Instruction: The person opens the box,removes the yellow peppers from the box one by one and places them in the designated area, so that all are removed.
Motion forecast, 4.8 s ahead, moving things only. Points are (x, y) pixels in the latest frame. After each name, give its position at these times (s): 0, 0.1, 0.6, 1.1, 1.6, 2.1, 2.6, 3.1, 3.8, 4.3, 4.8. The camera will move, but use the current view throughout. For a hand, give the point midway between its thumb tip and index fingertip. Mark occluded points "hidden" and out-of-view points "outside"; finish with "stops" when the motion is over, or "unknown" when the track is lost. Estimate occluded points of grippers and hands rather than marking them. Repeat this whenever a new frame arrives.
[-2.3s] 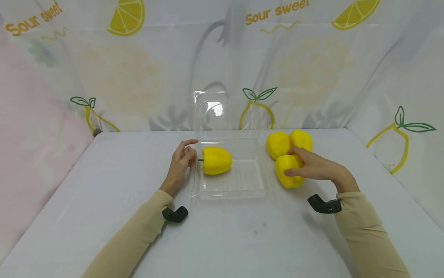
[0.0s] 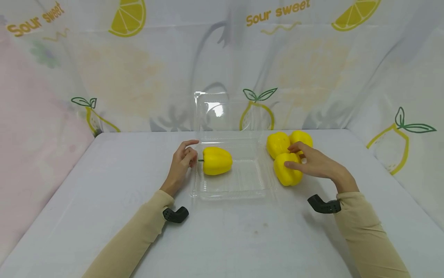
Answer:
right hand: (284, 157) (284, 155) (282, 146) (272, 148) (268, 150) (266, 151) (262, 153) (256, 156) (246, 162) (241, 162) (238, 164)

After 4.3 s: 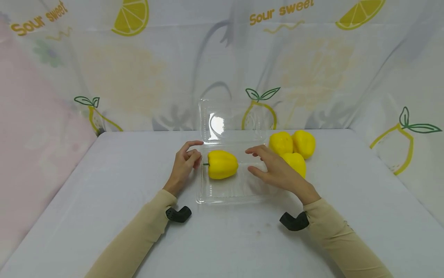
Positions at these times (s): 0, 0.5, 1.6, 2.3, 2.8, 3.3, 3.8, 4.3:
right hand: (244, 162) (240, 164) (229, 164) (219, 166) stops

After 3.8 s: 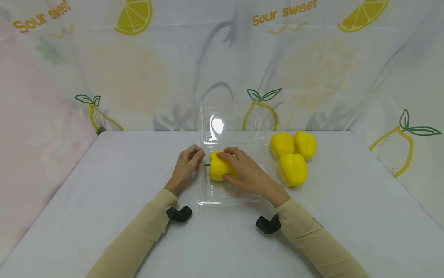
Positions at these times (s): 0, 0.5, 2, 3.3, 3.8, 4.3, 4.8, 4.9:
yellow bell pepper: (224, 166) (225, 167) (230, 162) (238, 157) (241, 157) (245, 156) (249, 156) (250, 156)
right hand: (217, 167) (217, 167) (224, 161) (234, 157) (237, 156) (239, 154) (243, 154) (244, 154)

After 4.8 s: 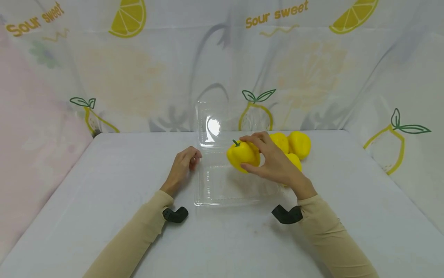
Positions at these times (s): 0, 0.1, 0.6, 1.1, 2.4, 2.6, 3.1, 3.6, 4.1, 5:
yellow bell pepper: (243, 156) (245, 156) (249, 153) (253, 152) (261, 156) (263, 154) (271, 150) (280, 148) (287, 146) (300, 146)
right hand: (238, 154) (239, 154) (245, 150) (251, 147) (261, 150) (263, 148) (272, 143) (281, 141) (289, 138) (302, 137)

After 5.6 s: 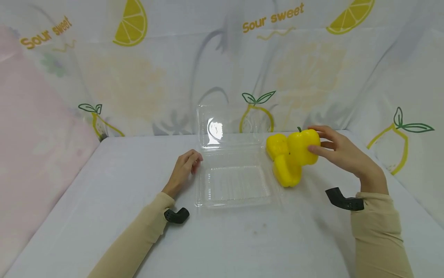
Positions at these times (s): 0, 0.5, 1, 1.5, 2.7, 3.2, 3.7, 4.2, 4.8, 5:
yellow bell pepper: (304, 148) (307, 149) (310, 150) (313, 151) (313, 157) (314, 161) (313, 166) stops
right hand: (305, 139) (310, 139) (312, 141) (314, 142) (316, 149) (316, 153) (314, 157) stops

